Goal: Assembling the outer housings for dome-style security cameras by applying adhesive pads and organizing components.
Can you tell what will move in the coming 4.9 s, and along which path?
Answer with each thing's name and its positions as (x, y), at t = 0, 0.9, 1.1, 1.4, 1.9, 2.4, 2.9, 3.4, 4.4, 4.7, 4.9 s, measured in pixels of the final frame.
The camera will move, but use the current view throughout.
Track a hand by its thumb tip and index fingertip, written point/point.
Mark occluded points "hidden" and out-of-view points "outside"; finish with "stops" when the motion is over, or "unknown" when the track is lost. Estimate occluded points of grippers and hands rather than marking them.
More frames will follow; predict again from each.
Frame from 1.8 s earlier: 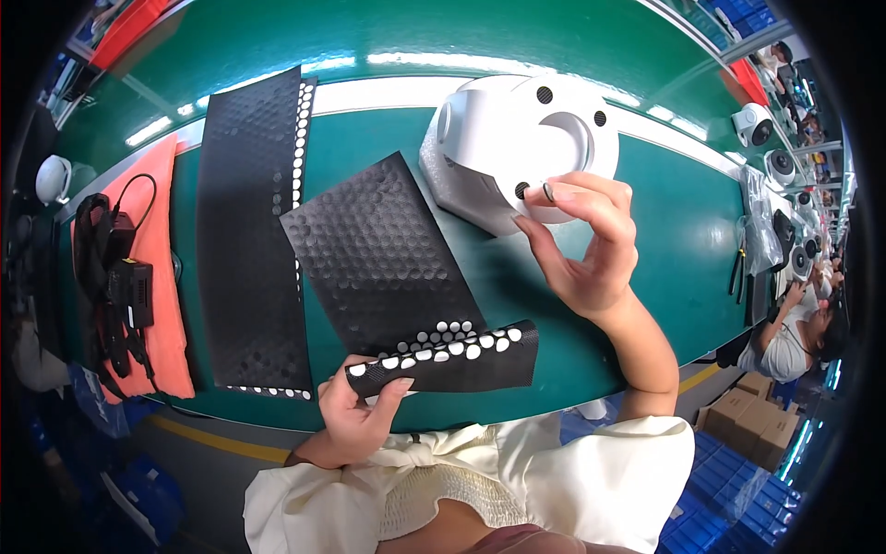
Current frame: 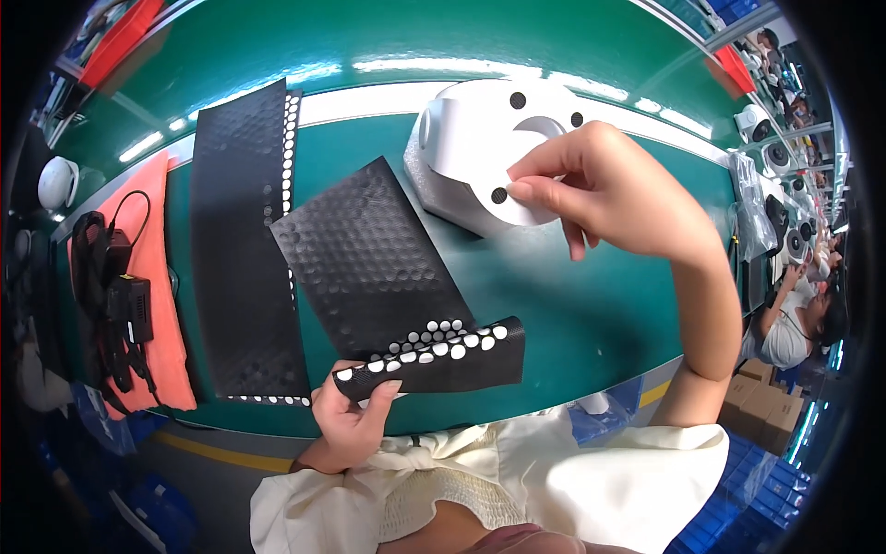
white dome camera housing with black face: (496, 147) (496, 147) (496, 147) (496, 147) (530, 141) (562, 23) (620, 46) stops
curled black sheet of adhesive pads: (388, 284) (391, 285) (384, 286) (386, 285) (388, 282) (381, 285) (374, 305) (361, 286) (376, 274) stops
left hand: (394, 383)/(377, 371) (400, 385)/(384, 373) (403, 381)/(387, 370) (403, 376)/(389, 367) (399, 373)/(386, 369) (409, 372)/(396, 368) (428, 373)/(409, 355) (402, 369)/(378, 350) (364, 361)/(310, 327) stops
right hand: (528, 192)/(526, 192) (517, 197)/(524, 210) (524, 190)/(524, 195) (626, 9)/(566, 30) (563, 158)/(556, 144) (542, 67)/(556, 54) (547, 126)/(546, 100) (457, 368)/(451, 332) (421, 368)/(405, 331) stops

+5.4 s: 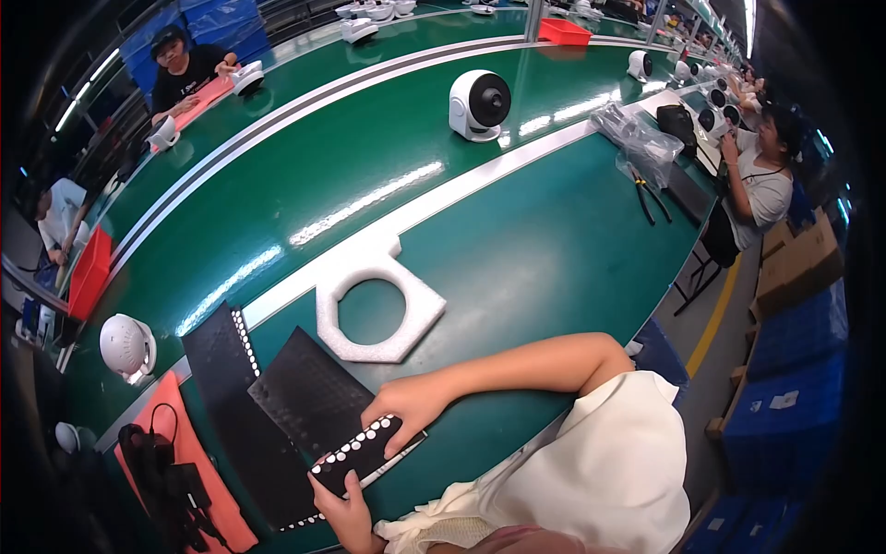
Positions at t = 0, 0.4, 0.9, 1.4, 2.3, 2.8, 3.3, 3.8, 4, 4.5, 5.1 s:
white dome camera housing with black face: (127, 346) (127, 346) (127, 346) (127, 346) (127, 346) (162, 289) (206, 286) (335, 321) stops
curled black sheet of adhesive pads: (330, 410) (329, 410) (328, 409) (325, 406) (337, 432) (331, 432) (330, 436) (333, 427) (325, 433) stops
left hand: (353, 469)/(321, 460) (352, 470)/(318, 461) (349, 468)/(318, 458) (361, 468)/(338, 457) (378, 475)/(352, 461) (386, 478)/(361, 463) (379, 488)/(359, 478) (385, 482)/(357, 472) (385, 477)/(343, 460) (383, 484)/(353, 470) (376, 475)/(364, 475)
right hand: (394, 457)/(377, 439) (392, 456)/(377, 438) (393, 457)/(376, 438) (398, 452)/(386, 436) (281, 378)/(271, 365) (204, 296)/(206, 292) (248, 203)/(235, 235) (414, 345)/(415, 351) (421, 434)/(386, 382) (391, 448)/(388, 433) (415, 433)/(390, 428)

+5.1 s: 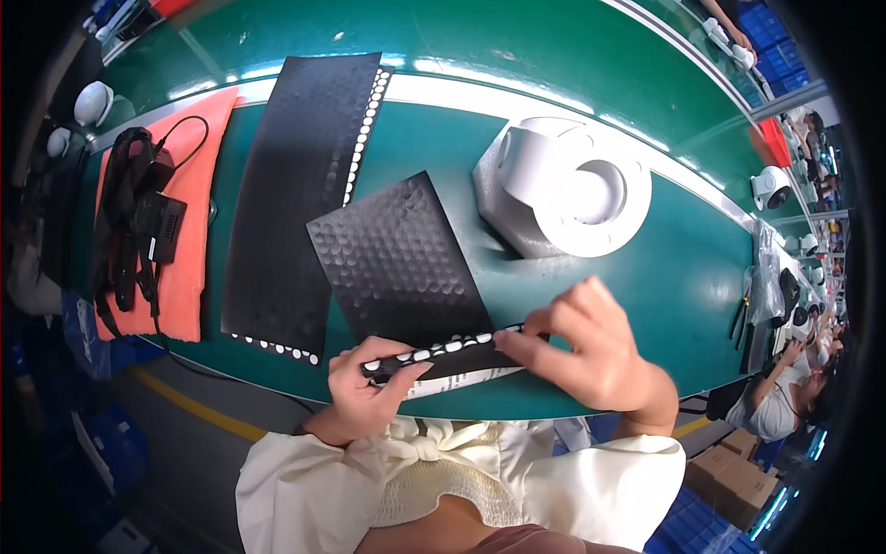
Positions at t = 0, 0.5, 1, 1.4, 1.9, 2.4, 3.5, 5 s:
left hand: (425, 361)/(412, 354) (430, 367)/(413, 359) (434, 372)/(417, 364) (432, 373)/(413, 364) (434, 372)/(415, 362) (440, 364)/(429, 356) (441, 368)/(428, 365) (430, 374)/(416, 369)
right hand: (531, 357)/(523, 337) (609, 144)/(617, 85) (614, 183)/(595, 134) (649, 180)/(649, 165) (649, 215)/(654, 161) (446, 371)/(432, 346) (491, 387)/(477, 370) (622, 268)/(619, 246)

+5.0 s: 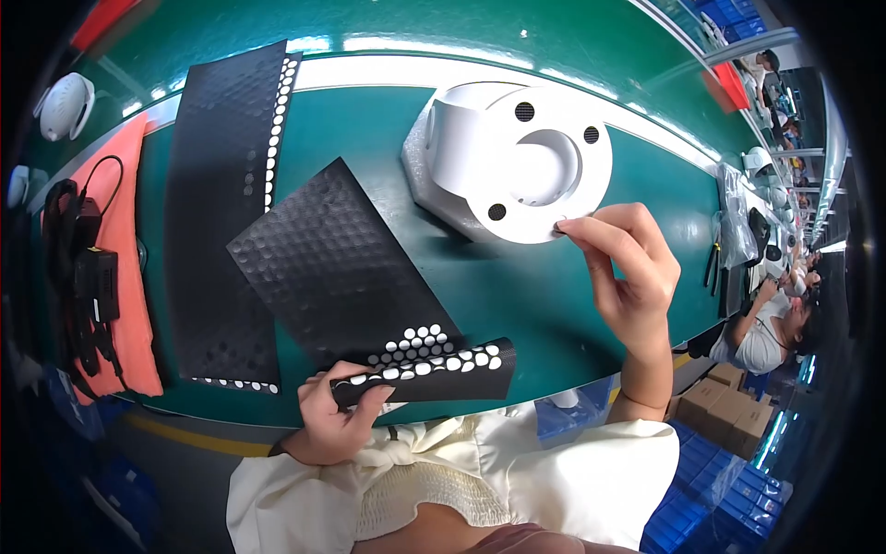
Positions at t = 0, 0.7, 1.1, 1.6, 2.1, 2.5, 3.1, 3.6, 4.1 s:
white dome camera housing with black face: (518, 159) (518, 159) (518, 159) (518, 159) (518, 159) (518, 159) (518, 159) (553, 144) (562, 6)
curled black sheet of adhesive pads: (357, 288) (359, 285) (358, 281) (359, 282) (357, 282) (359, 281) (347, 288) (341, 309) (351, 299)
left hand: (389, 385)/(373, 382) (387, 385)/(371, 381) (385, 385)/(368, 377) (383, 388)/(366, 377) (382, 389)/(367, 377) (382, 388)/(367, 377) (392, 379)/(376, 374) (404, 375)/(392, 365) (410, 369)/(399, 361)
right hand: (582, 243)/(575, 222) (576, 253)/(574, 221) (577, 246)/(575, 220) (577, 245)/(574, 219) (563, 230)/(569, 224) (562, 226)/(568, 235) (623, 163)/(628, 96) (618, 154)/(597, 138) (527, 43)/(533, 33)

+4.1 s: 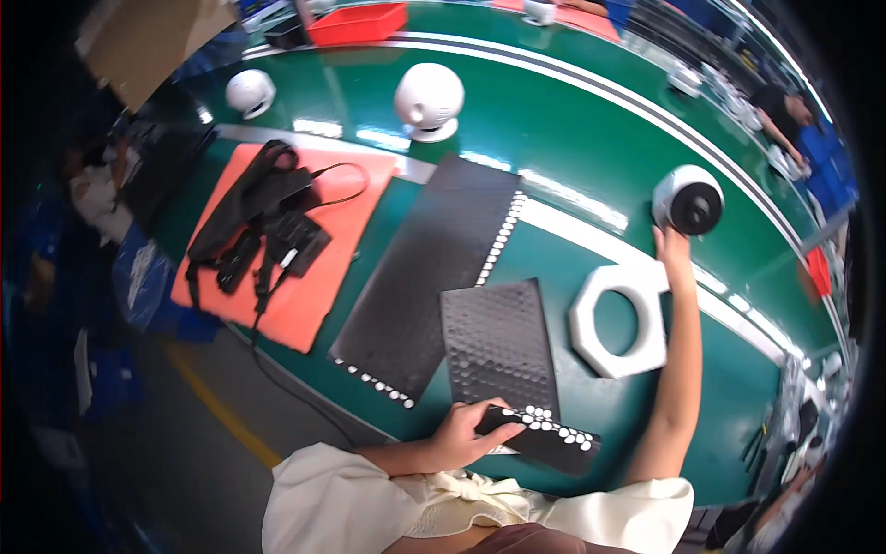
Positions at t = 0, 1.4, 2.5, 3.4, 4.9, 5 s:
white dome camera housing with black face: (688, 202) (776, 276) stops
left hand: (519, 428)/(513, 421) (467, 393)/(448, 373) (487, 408)/(480, 405) (490, 411)/(484, 407) (506, 409)/(502, 400) (506, 408)/(502, 399)
right hand: (658, 231)/(664, 222) (505, 422)/(509, 416) (513, 429)/(500, 413) (507, 431)/(499, 410) (516, 431)/(510, 408) (516, 430)/(511, 407)

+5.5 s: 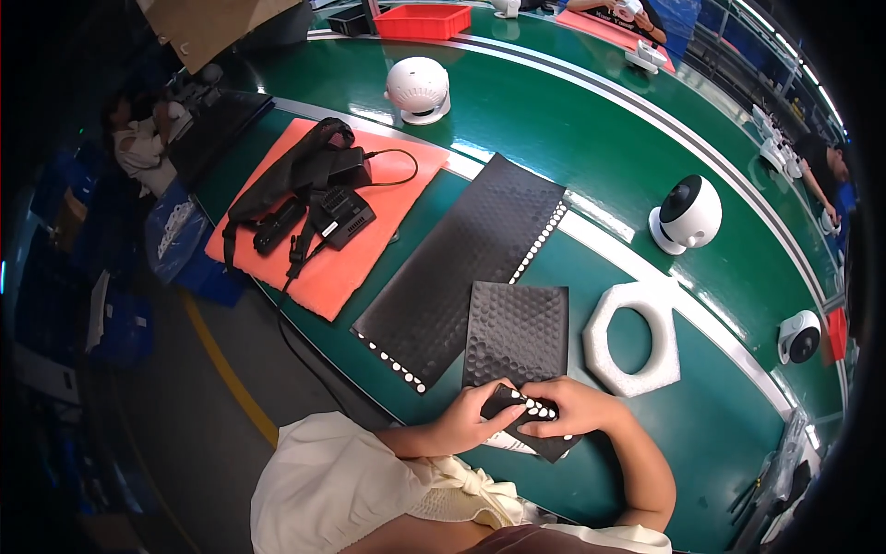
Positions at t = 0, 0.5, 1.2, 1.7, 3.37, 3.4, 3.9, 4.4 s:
left hand: (521, 410)/(518, 402) (510, 406)/(505, 400) (399, 272)/(387, 233) (391, 240)/(394, 216) (401, 240)/(399, 233) (401, 241)/(398, 233) (394, 246)/(369, 241) (391, 250)/(359, 242)
right hand: (526, 434)/(527, 414) (520, 429)/(526, 414) (528, 423)/(531, 416) (522, 421)/(526, 413) (516, 415)/(527, 408) stops

